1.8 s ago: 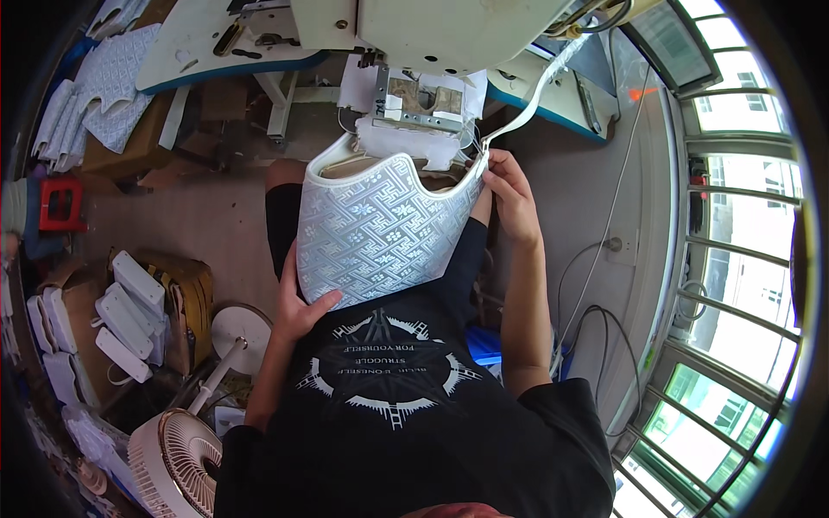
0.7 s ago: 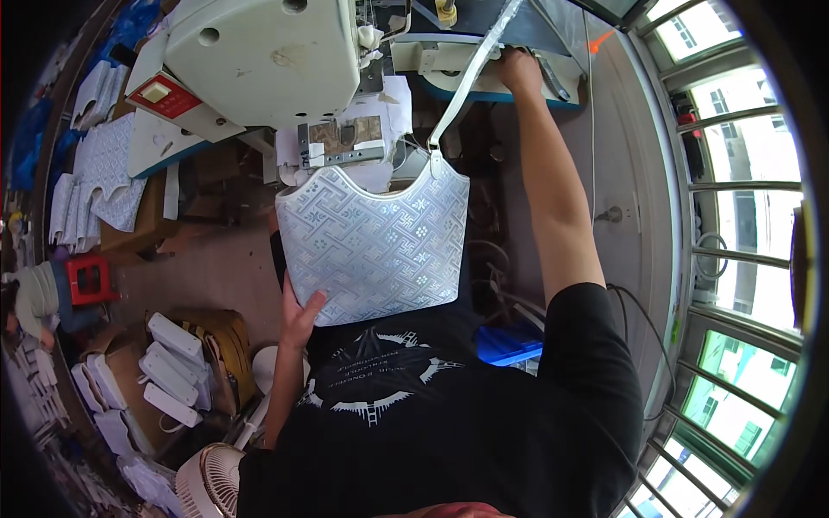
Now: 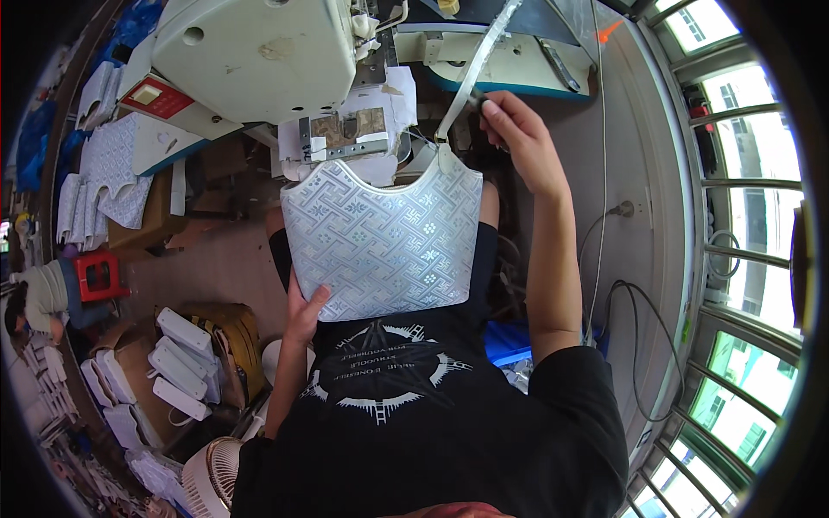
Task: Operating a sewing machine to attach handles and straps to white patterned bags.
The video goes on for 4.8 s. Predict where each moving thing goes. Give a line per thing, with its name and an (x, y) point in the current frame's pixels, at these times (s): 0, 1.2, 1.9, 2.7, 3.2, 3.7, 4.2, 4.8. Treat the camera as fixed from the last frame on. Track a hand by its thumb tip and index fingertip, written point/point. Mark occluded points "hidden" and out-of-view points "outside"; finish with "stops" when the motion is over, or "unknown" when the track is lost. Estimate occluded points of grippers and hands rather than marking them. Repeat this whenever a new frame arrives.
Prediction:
white bag strap: (477, 65) (489, 43) (506, 57) (501, 158) (535, 110) (543, 147) (543, 73) (494, 4)
small black thread snips: (477, 101) (425, 134) (523, 64) hidden hidden hidden hidden hidden
left hand: (325, 287)/(310, 254) (325, 288)/(312, 253) (334, 287)/(320, 253) (382, 294)/(344, 204) (402, 243)/(407, 245) (419, 263)/(426, 268) (415, 217)/(422, 239) (338, 191)/(319, 177)
right hand: (490, 106)/(481, 110) (432, 143)/(445, 129) (522, 69)/(531, 63) (524, 304)/(496, 255) (626, 131)/(640, 118) (575, 108)/(554, 73) (453, 171)/(442, 152) (420, 98)/(415, 88)

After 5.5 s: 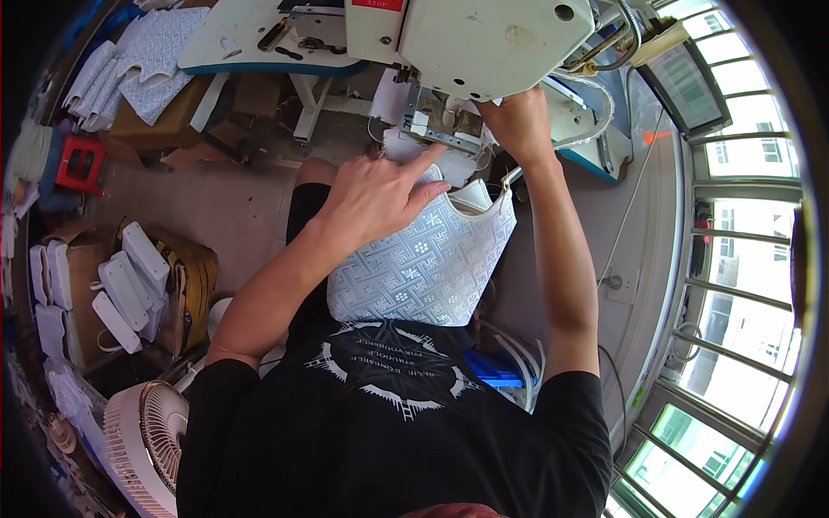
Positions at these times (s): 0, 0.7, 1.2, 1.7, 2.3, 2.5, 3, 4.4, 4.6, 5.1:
white patterned bag: (421, 259) (427, 252) (427, 257) (424, 253) (427, 254) (424, 249) (413, 257) (417, 223) stops
white bag strap: (602, 110) (596, 106) (584, 100) (567, 98) (577, 100) (568, 91) (532, 100) (555, 99) (552, 107) (528, 133)
left hand: (440, 188)/(433, 150) (432, 183)/(420, 146) (431, 184)/(412, 148) (436, 193)/(417, 150) (440, 197)/(424, 149) (433, 192)/(419, 145) (373, 180)/(376, 169) (379, 122)/(360, 112) (376, 127)/(359, 117) (376, 128)/(359, 121)
right hand: (477, 92)/(475, 79) (464, 89)/(464, 78) (474, 118)/(471, 93) (481, 137)/(451, 117) (475, 142)/(466, 135) (479, 141)/(472, 132) (456, 217)/(457, 212) (478, 163)/(491, 175) (478, 166)/(494, 179) (487, 170)/(504, 182)

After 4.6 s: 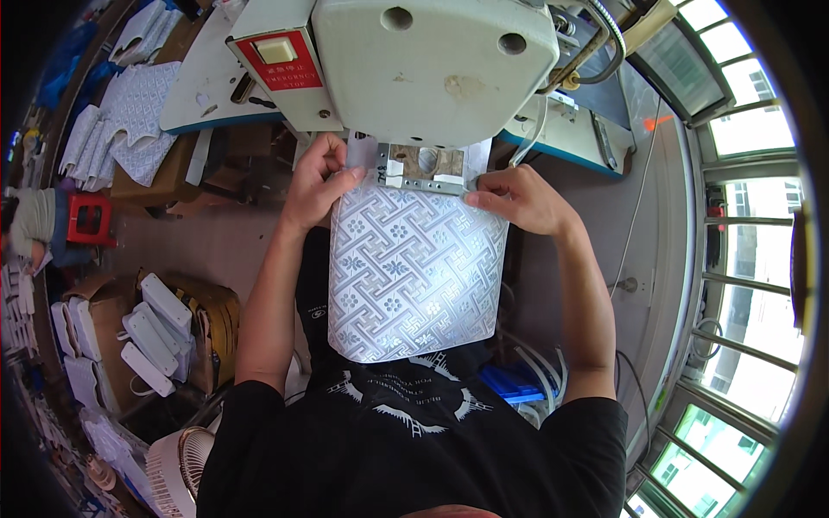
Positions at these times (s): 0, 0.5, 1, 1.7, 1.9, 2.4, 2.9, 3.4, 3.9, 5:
white patterned bag: (414, 265) (414, 266) (415, 267) (413, 271) (412, 270) (414, 272) (414, 271) (417, 266) (431, 275) (417, 280)
white bag strap: (539, 119) (517, 153) (517, 156) hidden hidden hidden hidden hidden (541, 101) hidden
left hand: (358, 173)/(339, 164) (358, 173)/(340, 168) (360, 173)/(339, 170) (361, 176)/(339, 173) (360, 177)/(339, 174) (359, 177)/(340, 175) (361, 175)/(343, 170) (349, 174)/(337, 153) (424, 211)/(422, 164) (419, 207)/(424, 166)
right hand: (468, 199)/(488, 206) (478, 200)/(499, 207) (479, 201)/(499, 208) (476, 204)/(494, 209) (476, 203)/(495, 209) (478, 205)/(501, 213) (476, 203)/(494, 209) (491, 172)/(501, 170) (445, 133)/(435, 119) (437, 141)/(431, 124)

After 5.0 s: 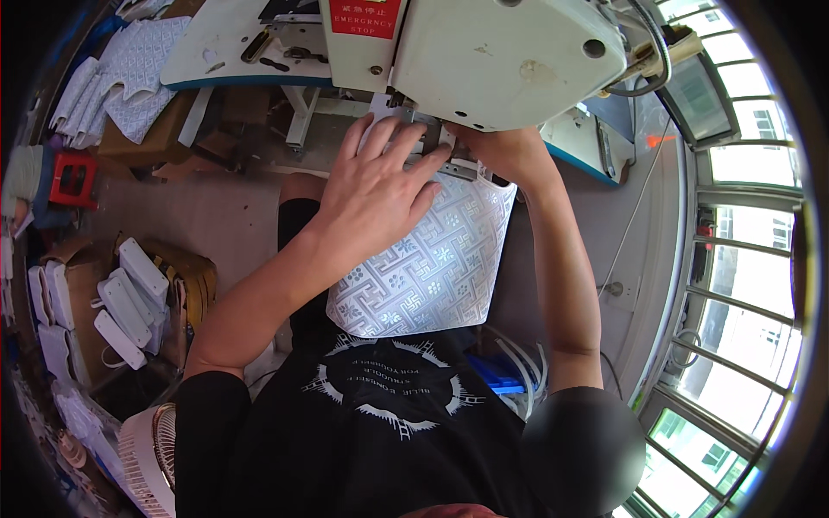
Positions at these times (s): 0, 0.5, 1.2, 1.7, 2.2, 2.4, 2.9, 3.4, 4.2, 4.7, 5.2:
white patterned bag: (425, 256) (422, 248) (420, 241) (421, 248) (426, 251) (427, 249) (421, 249) (421, 226) (423, 236) stops
left hand: (434, 183)/(444, 143) (438, 184)/(446, 143) (430, 125)/(429, 95) (404, 168)/(411, 161) (435, 185)/(440, 146) (434, 181)/(437, 143) (422, 179)/(430, 136) (386, 153)/(411, 118) (381, 163)/(418, 137) (371, 164)/(401, 141) (338, 285)/(317, 217)
right hand: (455, 123)/(452, 105) (457, 124)/(455, 110) (459, 117)/(460, 100) (455, 121)/(457, 102) (455, 122)/(454, 105) (459, 123)/(457, 100) (461, 130)/(462, 120) (461, 124)/(458, 105) (472, 136)/(461, 121) (453, 139)/(450, 124) (575, 101)/(598, 75)

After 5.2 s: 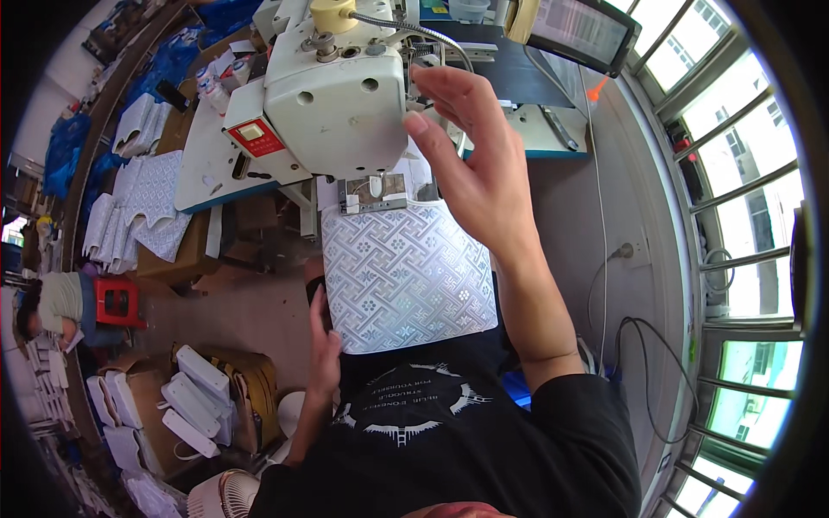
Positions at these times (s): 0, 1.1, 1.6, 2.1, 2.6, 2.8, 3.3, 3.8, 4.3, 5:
white patterned bag: (409, 275) (420, 286) (472, 309) (464, 300) (464, 302) (464, 302) (461, 304) (415, 303) (382, 360) (383, 303)
white bag strap: hidden (468, 97) (519, 153) (520, 152) (511, 148) (508, 147) (544, 223) (499, 156) (339, 228) hidden
small black thread snips: hidden hidden hidden (519, 112) (530, 121) (518, 149) (477, 187) (510, 144) hidden hidden
left hand: (349, 332)/(321, 283) (370, 353)/(350, 307) (406, 357)/(398, 309) (403, 359)/(384, 306) unknown
right hand: (414, 117)/(426, 85) (469, 210)/(468, 179) (539, 147)/(536, 142) (521, 112)/(517, 102) (534, 129)/(536, 121) (530, 148)/(530, 142) (464, 200)/(475, 188) (505, 153)/(505, 144) (511, 161)/(512, 148) (432, 228)/(437, 213)

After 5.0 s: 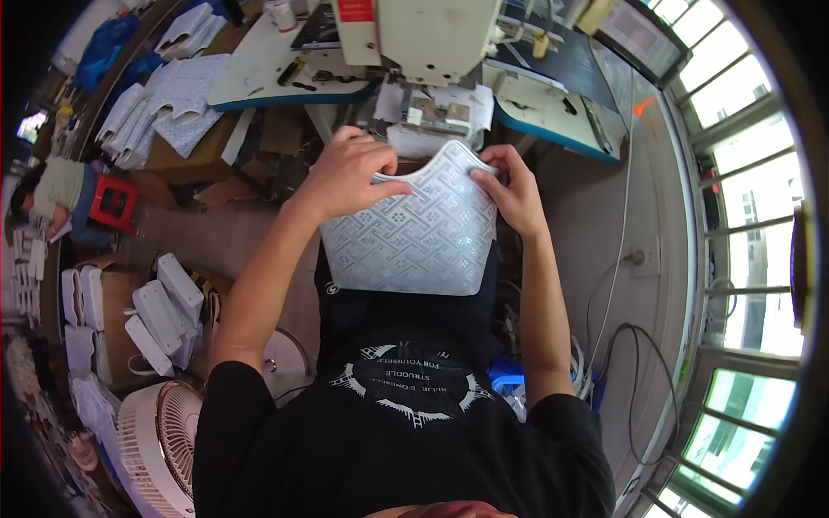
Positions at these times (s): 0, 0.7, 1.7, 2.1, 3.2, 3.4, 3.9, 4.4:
white patterned bag: (409, 227) (443, 215) (443, 215) (443, 215) (443, 215) (443, 215) (380, 120) (355, 181)
white bag strap: hidden hidden hidden hidden (471, 202) (471, 202) (484, 178) hidden
white bag strap: hidden (579, 395) (548, 432) (617, 453) hidden hidden hidden hidden
left hand: (403, 192)/(379, 175) (280, 144)/(286, 130) (475, 335)/(492, 331) (465, 328)/(479, 324) (423, 189)/(411, 174) (421, 190)/(400, 173) (451, 146)/(454, 148) (438, 249)/(450, 247)
right hand: (476, 172)/(483, 162) (548, 421)/(546, 428) (511, 455)/(514, 464) (587, 480)/(590, 478) (565, 391)/(564, 382) (558, 361)/(556, 355) (551, 406)/(549, 399) (467, 283)/(478, 239)

